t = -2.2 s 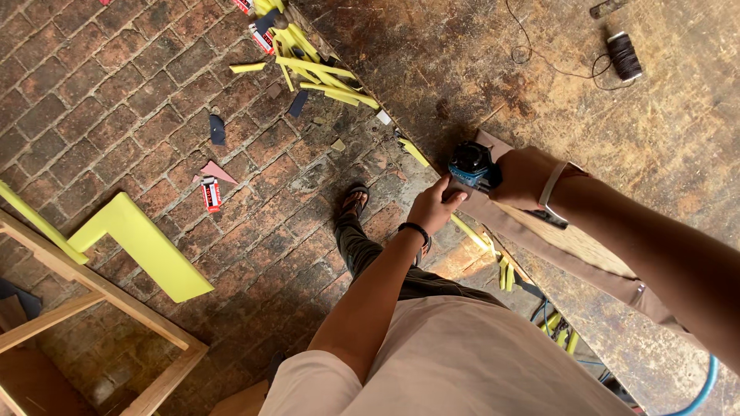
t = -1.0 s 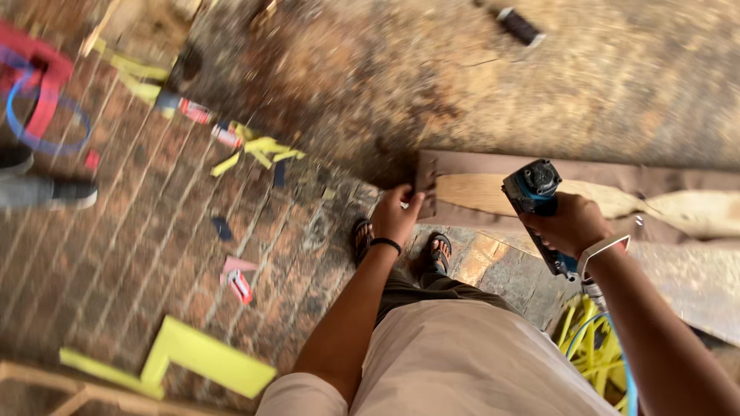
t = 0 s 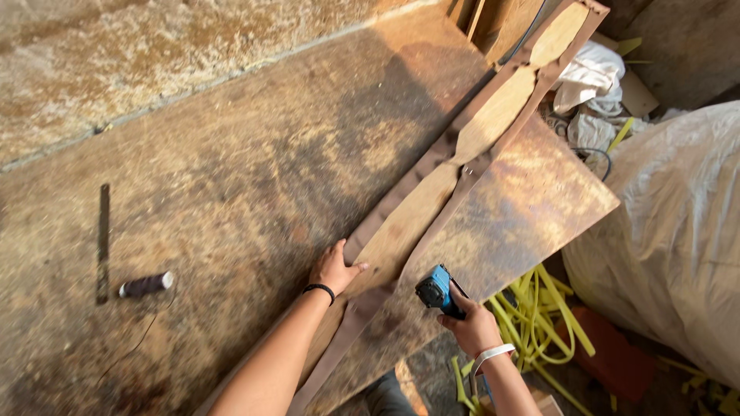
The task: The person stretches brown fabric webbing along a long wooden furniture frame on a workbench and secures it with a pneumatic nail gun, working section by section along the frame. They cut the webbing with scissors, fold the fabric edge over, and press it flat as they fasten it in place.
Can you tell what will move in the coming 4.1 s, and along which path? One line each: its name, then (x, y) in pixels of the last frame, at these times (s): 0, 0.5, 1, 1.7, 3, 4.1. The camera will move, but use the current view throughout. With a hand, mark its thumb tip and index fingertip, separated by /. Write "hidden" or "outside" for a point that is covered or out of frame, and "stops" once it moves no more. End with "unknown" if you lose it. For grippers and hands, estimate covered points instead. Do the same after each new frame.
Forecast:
blue pneumatic nail gun: (446, 295) (470, 256) (468, 261) (508, 205) (508, 205) (502, 208)
long wooden board wrapped in brown fabric: (457, 162) (393, 216) (265, 336) (333, 275) (408, 224) (373, 262)
left hand: (364, 266)/(338, 240) (279, 327)/(244, 299) (255, 298)/(242, 278) (382, 234)/(359, 225) (508, 118)/(503, 88) (443, 151)/(447, 112)
right hand: (440, 320)/(452, 284) (455, 275)/(459, 245) (458, 280)/(455, 253) (476, 186)/(476, 181) (473, 146)/(472, 137) (484, 230)/(491, 208)

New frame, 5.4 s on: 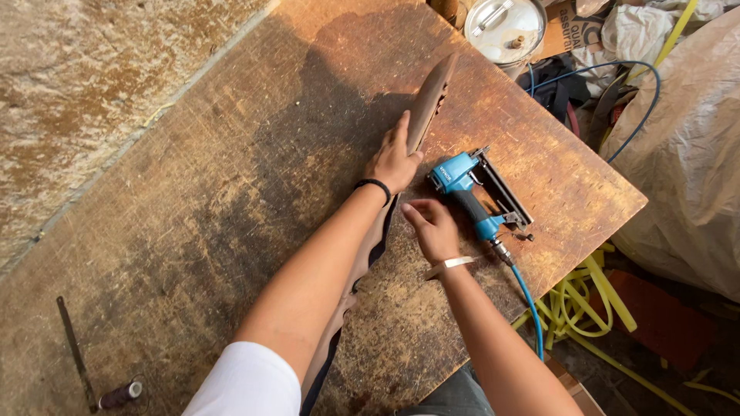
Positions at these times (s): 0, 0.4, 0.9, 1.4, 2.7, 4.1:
blue pneumatic nail gun: (480, 191) (480, 191) (480, 191) (478, 189) (403, 242) (468, 226)
long wooden board wrapped in brown fabric: (330, 324) (316, 349) (316, 341) (307, 351) (284, 399) (312, 379)
left hand: (422, 153)/(404, 103) (378, 192)/(383, 167) (409, 179)/(398, 134) (368, 210)/(359, 158) (345, 268)/(335, 220) (351, 287)/(354, 245)
right hand: (406, 207)/(412, 207) (408, 184)/(395, 194) (402, 187)/(393, 186) (444, 201)/(473, 175) (396, 250)/(404, 245) (417, 191)/(408, 201)

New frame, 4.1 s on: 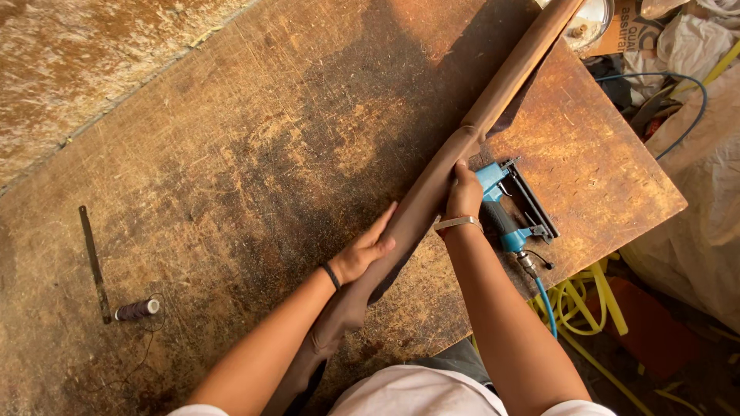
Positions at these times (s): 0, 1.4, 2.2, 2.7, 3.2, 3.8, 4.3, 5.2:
blue pneumatic nail gun: (509, 202) (497, 186) (478, 203) (506, 199) (506, 199) (506, 199) (459, 182) (409, 259)
long wooden board wrapped in brown fabric: (335, 324) (336, 321) (329, 331) (339, 306) (337, 318) (342, 295) stops
left hand: (391, 241)/(391, 204) (421, 198)/(426, 145) (412, 201)/(418, 141) (410, 205)/(396, 161) (377, 262)/(368, 220) (383, 224)/(381, 170) (378, 216)/(374, 162) (349, 272)/(343, 222)
right hand: (464, 160)/(451, 169) (491, 206)/(513, 192) (461, 211)/(476, 207) (413, 197)/(401, 205) (422, 189)/(411, 201) (445, 203)/(460, 190) (448, 186)/(453, 180) (402, 266)/(413, 261)

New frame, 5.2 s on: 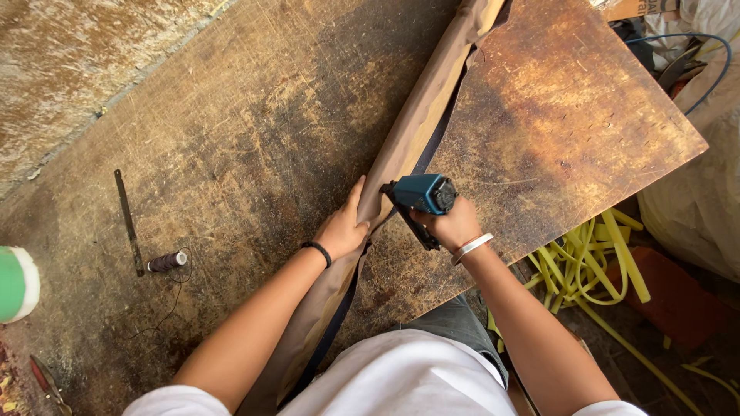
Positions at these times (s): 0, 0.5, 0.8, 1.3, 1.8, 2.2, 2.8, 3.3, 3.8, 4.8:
blue pneumatic nail gun: (421, 205) (397, 236) (394, 245) (497, 149) (501, 153) (501, 153) (502, 148) (438, 155) (416, 188) (485, 188)
long wooden board wrapped in brown fabric: (353, 248) (350, 254) (350, 253) (400, 168) (431, 140) (430, 139) (407, 131) (405, 124) (406, 126) (407, 172)
left hand: (364, 225)/(358, 177) (367, 234)/(357, 171) (348, 259)/(345, 199) (396, 183)/(389, 135) (369, 240)/(372, 217) (431, 164)/(423, 126) (381, 194)/(372, 138) (377, 192)/(370, 138) (372, 198)/(370, 138) (333, 313)/(337, 273)
right hand: (415, 215)/(426, 213) (394, 247)/(409, 243) (393, 256)/(411, 254) (467, 159)/(474, 152) (445, 156)/(431, 156) (434, 150)/(421, 151) (479, 159)/(508, 125) (430, 165)/(445, 161) (410, 199)/(440, 206) (397, 226)/(388, 230)

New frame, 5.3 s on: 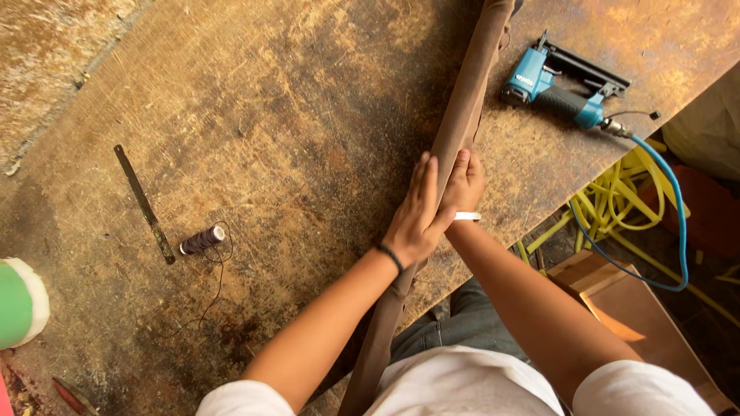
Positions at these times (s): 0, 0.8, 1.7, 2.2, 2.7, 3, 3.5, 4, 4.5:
blue pneumatic nail gun: (563, 87) (563, 87) (470, 164) (454, 223) (435, 274) (484, 212) (556, 127) stops
long wooden board wrapped in brown fabric: (486, 40) (469, 16) (471, 15) (476, 12) (470, 31) (478, 12) outside (516, 2) outside
left hand: (451, 207)/(429, 160) (410, 189)/(404, 130) (407, 188)/(400, 123) (388, 246)/(370, 197) (394, 272)/(371, 208) (376, 277)/(365, 234) (439, 160)/(423, 112) (418, 242)/(413, 208) (463, 161)/(442, 115)
right hand: (464, 145)/(450, 156) (482, 128)/(498, 104) (454, 174)/(466, 165) (443, 228)/(461, 220) (432, 275)/(459, 267) (468, 219)/(491, 205) (451, 151)/(438, 175) (476, 149)/(460, 159) (458, 151)/(449, 161)

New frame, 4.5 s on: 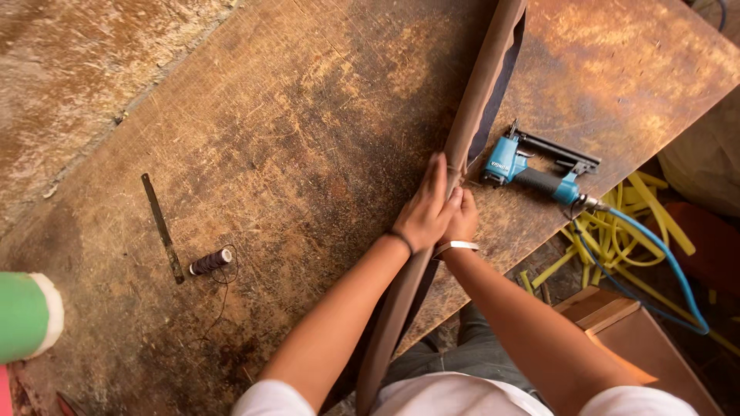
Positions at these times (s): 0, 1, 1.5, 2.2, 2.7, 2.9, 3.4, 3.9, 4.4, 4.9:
blue pneumatic nail gun: (539, 168) (477, 175) (456, 234) (537, 176) (537, 176) (537, 176) (537, 176) (523, 155) (469, 210) (451, 275)
long wooden board wrapped in brown fabric: (503, 29) (500, 7) (493, 33) (491, 92) (478, 163) (474, 149) (484, 97) (500, 32) (493, 40) (477, 95)
left hand: (456, 195)/(436, 153) (411, 228)/(399, 174) (404, 236)/(396, 174) (443, 252)/(431, 199) (412, 336)/(405, 295) (413, 326)/(402, 285) (446, 236)/(435, 191) (408, 250)/(402, 195) (403, 242)/(397, 187) (406, 264)/(392, 215)
right hand: (454, 186)/(446, 195) (467, 191)/(490, 194) (448, 248)/(470, 245) (448, 230)/(437, 248) (474, 235)/(461, 246) (465, 239)/(452, 247) (445, 224)/(438, 229) (499, 184)/(522, 139) (465, 211)/(475, 194) (449, 273)/(457, 257)

